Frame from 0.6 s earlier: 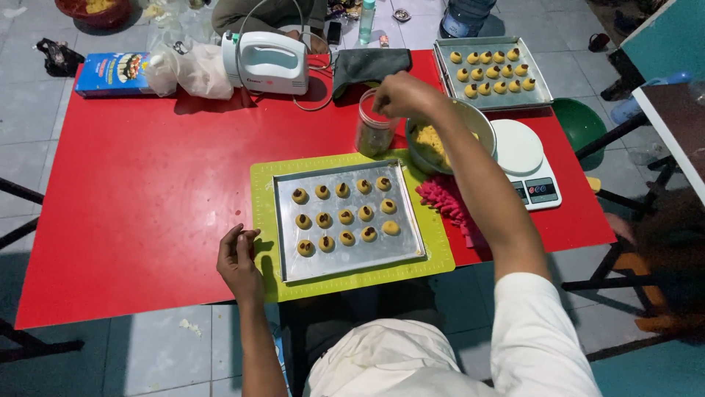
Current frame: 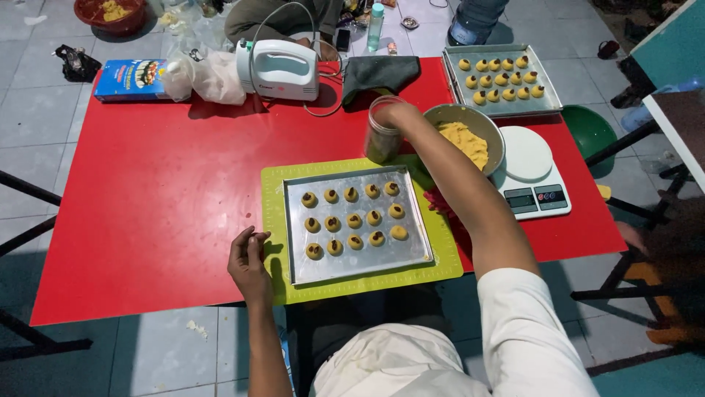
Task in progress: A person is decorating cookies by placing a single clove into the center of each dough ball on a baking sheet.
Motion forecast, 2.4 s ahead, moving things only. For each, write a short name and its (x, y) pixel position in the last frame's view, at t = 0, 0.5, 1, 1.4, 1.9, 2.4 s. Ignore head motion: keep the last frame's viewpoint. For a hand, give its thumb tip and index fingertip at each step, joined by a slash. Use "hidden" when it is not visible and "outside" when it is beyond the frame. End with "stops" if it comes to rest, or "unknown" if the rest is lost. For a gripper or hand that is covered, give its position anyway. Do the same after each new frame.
small dark clove: hidden hidden (387, 115) (401, 208) (399, 229) (402, 229)
right hand: (383, 127)/(377, 118) (390, 133)/(389, 129) (390, 121)/(385, 118) (404, 208)/(398, 206) (402, 231)/(399, 229) (411, 224)/(403, 227)

